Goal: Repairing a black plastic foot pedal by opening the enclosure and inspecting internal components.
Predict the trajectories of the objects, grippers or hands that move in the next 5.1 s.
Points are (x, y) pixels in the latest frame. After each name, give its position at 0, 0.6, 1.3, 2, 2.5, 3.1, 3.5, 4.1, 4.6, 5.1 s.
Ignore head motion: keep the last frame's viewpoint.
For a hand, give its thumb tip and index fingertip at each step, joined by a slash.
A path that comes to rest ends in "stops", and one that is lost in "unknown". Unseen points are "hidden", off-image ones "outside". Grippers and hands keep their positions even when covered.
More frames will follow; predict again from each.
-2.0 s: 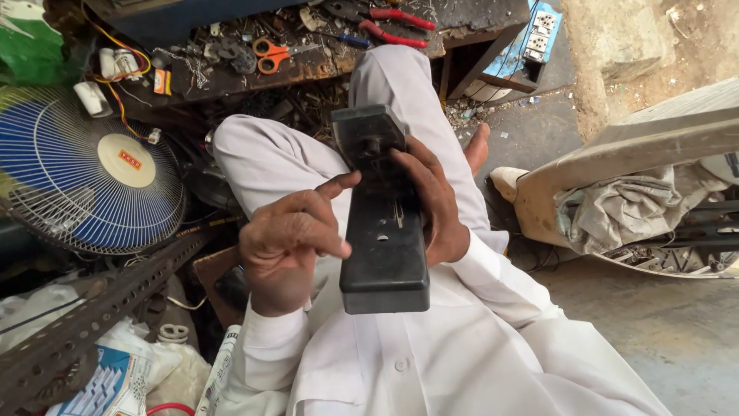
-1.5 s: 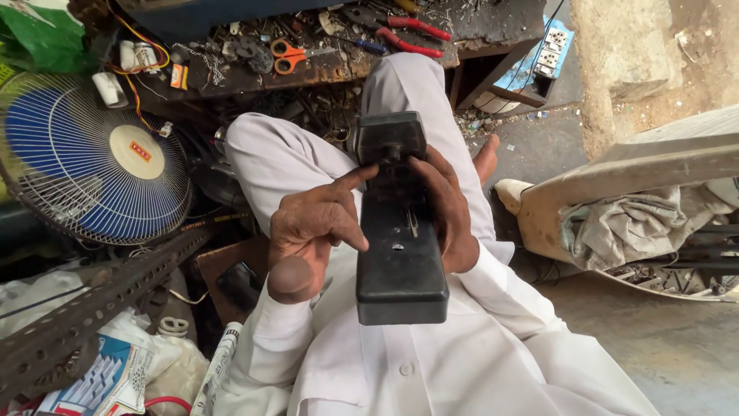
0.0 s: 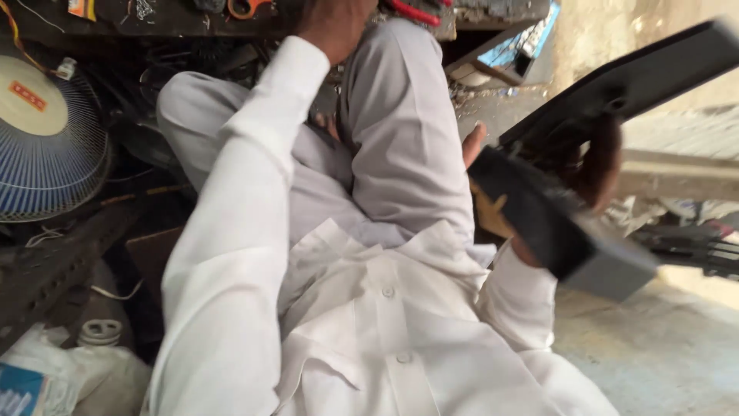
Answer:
black plastic foot pedal: (566, 173) (456, 172) (442, 199) (444, 199) (432, 204) (425, 210) (435, 221) (403, 231) (410, 240) (419, 249)
blue-handled screwdriver: hidden hidden (321, 203) (342, 206) (358, 195) (358, 194) (373, 185) (381, 213) (364, 177) (373, 182)
left hand: (356, 8)/(363, 7) outside (292, 222)/(277, 217) (319, 228)/(310, 225) (327, 209)/(316, 202) (324, 206)/(314, 197) (331, 199)/(330, 184) (337, 215)/(343, 201) (313, 168)/(326, 158) (316, 176)/(331, 164)
right hand: (558, 174)/(614, 131) (468, 165)/(498, 124) (467, 175)/(450, 132) (483, 167)/(455, 130) (465, 143)/(427, 137) (452, 174)/(449, 147) (438, 211)/(473, 161) (400, 278)/(447, 161) (400, 300)/(453, 170) (417, 315)/(463, 173)

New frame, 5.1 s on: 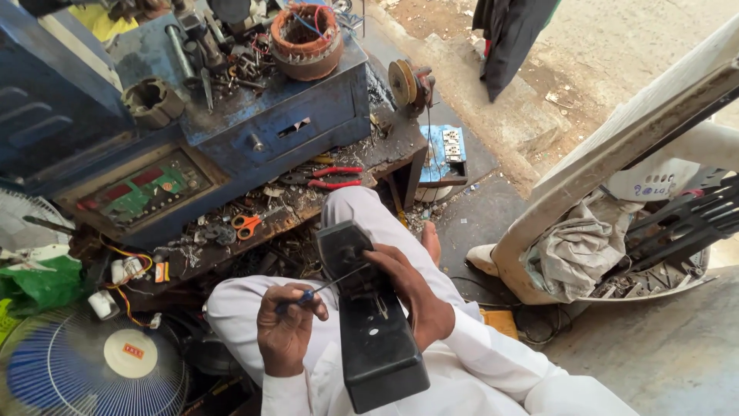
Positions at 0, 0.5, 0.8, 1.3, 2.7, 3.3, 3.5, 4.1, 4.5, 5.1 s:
black plastic foot pedal: (369, 314) (375, 296) (372, 291) (362, 295) (367, 290) (356, 293) (357, 294) (336, 298) (353, 283) (347, 290)
blue-handled screwdriver: (321, 289) (318, 287) (249, 341) (240, 302) hidden (314, 295) (314, 292) hidden hidden hidden
left hand: (290, 307)/(298, 295) (295, 307)/(293, 299) (241, 349)/(235, 341) (262, 291)/(251, 279) (341, 283)/(328, 264) (339, 296)/(335, 278) (339, 293)/(337, 278) (329, 322)/(319, 269) (342, 299)/(324, 274) (325, 293)/(325, 270)
right hand: (396, 365)/(370, 251) (372, 316)/(363, 255) (364, 288)/(358, 248) (361, 285)/(350, 249) (362, 281)/(354, 248) (357, 308)/(345, 260) (354, 308)/(346, 260) (351, 319)/(343, 246) (359, 292)/(354, 250) (355, 309)/(355, 242)

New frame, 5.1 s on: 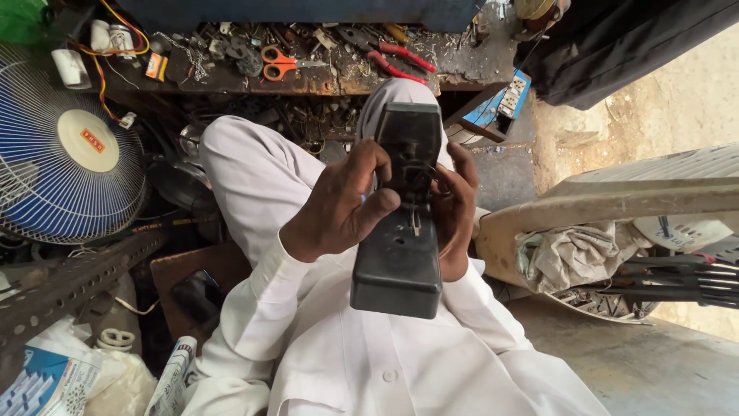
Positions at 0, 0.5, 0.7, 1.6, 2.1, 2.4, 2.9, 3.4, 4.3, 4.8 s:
black plastic foot pedal: (402, 210) (421, 213) (427, 206) (438, 225) (418, 219) (404, 207) (393, 221) (386, 207) (376, 206) (384, 214)
blue-handled screwdriver: hidden hidden (381, 195) hidden hidden hidden hidden hidden (299, 184) hidden
left hand: (392, 203)/(383, 173) (406, 215)/(408, 162) (400, 219)/(415, 159) (422, 296)/(433, 174) (410, 241)/(407, 166) (401, 230)/(396, 166) (393, 236)/(388, 175) (389, 238)/(369, 165) (317, 179)/(309, 137) (357, 158)/(356, 131)
right hand: (394, 232)/(439, 164) (399, 210)/(430, 167) (408, 207)/(431, 166) (427, 214)/(440, 183) (412, 211)/(429, 173) (434, 178)/(418, 172) (392, 238)/(402, 171) (383, 228)/(392, 170) (384, 226)/(399, 155) (382, 220)/(383, 171)

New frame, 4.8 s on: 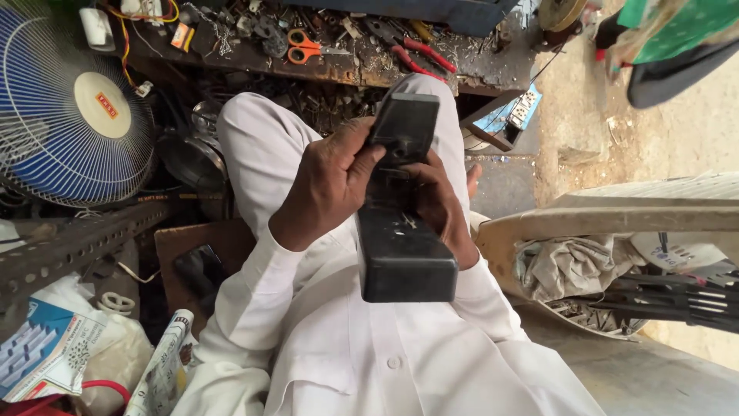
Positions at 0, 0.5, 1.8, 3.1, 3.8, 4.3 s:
black plastic foot pedal: (400, 206) (394, 204) (406, 178) (402, 200) (409, 208) (410, 198)
blue-handled screwdriver: hidden hidden (312, 152) hidden hidden (345, 163)
left hand: (381, 147)/(383, 120) (373, 153)/(378, 133) (301, 143)/(314, 135) (383, 162)/(382, 139) (394, 180)/(388, 136) (385, 165)/(376, 129)
right hand: (396, 212)/(401, 166) (403, 220)/(402, 167) (422, 188)/(433, 144) (420, 226)/(431, 160) (408, 217)/(408, 159) (409, 209)/(422, 154)

